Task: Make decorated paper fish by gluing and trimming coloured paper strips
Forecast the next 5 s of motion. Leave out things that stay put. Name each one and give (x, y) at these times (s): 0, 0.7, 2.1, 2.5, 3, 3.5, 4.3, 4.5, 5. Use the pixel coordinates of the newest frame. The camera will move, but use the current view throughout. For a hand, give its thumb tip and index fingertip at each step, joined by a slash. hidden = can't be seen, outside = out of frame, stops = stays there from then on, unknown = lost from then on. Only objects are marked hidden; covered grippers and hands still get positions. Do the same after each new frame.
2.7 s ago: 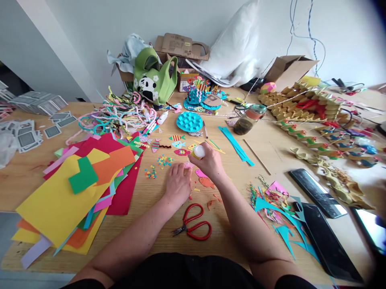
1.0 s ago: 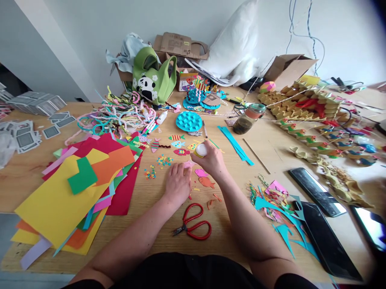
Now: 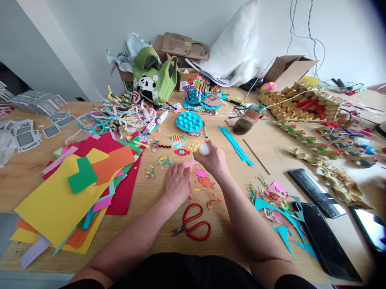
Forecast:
glue bottle with yellow label: (203, 151) (203, 150) (211, 147) (203, 151) (206, 149) (198, 154) (202, 151) (204, 150) (199, 154)
right hand: (195, 153)/(203, 151) (194, 152)/(203, 151) (203, 147)/(212, 146) (195, 153)/(203, 152) (197, 149)/(206, 147) (189, 155)/(197, 152) (193, 153)/(202, 152) (195, 152)/(204, 150) (191, 157)/(198, 154)

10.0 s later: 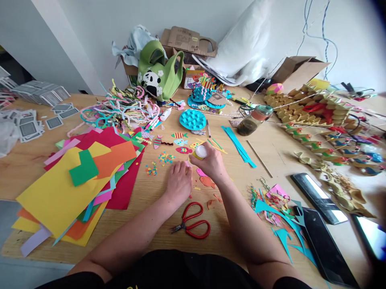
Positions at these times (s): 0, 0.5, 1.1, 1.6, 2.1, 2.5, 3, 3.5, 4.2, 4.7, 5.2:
glue bottle with yellow label: (200, 153) (200, 153) (203, 150) (205, 149) (232, 139) (245, 155) (245, 161) (248, 164) stops
light pink paper fish: (188, 164) (188, 164) (190, 163) (191, 162) (191, 162) (191, 162) (192, 161) (194, 160) (200, 164) (198, 168) (192, 160)
left hand: (190, 177)/(191, 168) (190, 177)/(192, 167) (190, 178)/(191, 168) (190, 178)/(191, 168) (189, 177)/(192, 169) (189, 176)/(193, 168) (190, 174)/(193, 166) (191, 173)/(195, 165) (189, 165)/(189, 155) (192, 169)/(194, 161) (187, 165)/(188, 158)
right hand: (191, 155)/(199, 153) (191, 154)/(200, 152) (194, 151)/(203, 150) (196, 150)/(205, 149) (242, 132)/(237, 136) (244, 155)/(251, 155) (242, 163)/(248, 158) (203, 155)/(204, 157) (208, 157)/(209, 163) (204, 161)/(207, 167) (237, 163)/(235, 165)

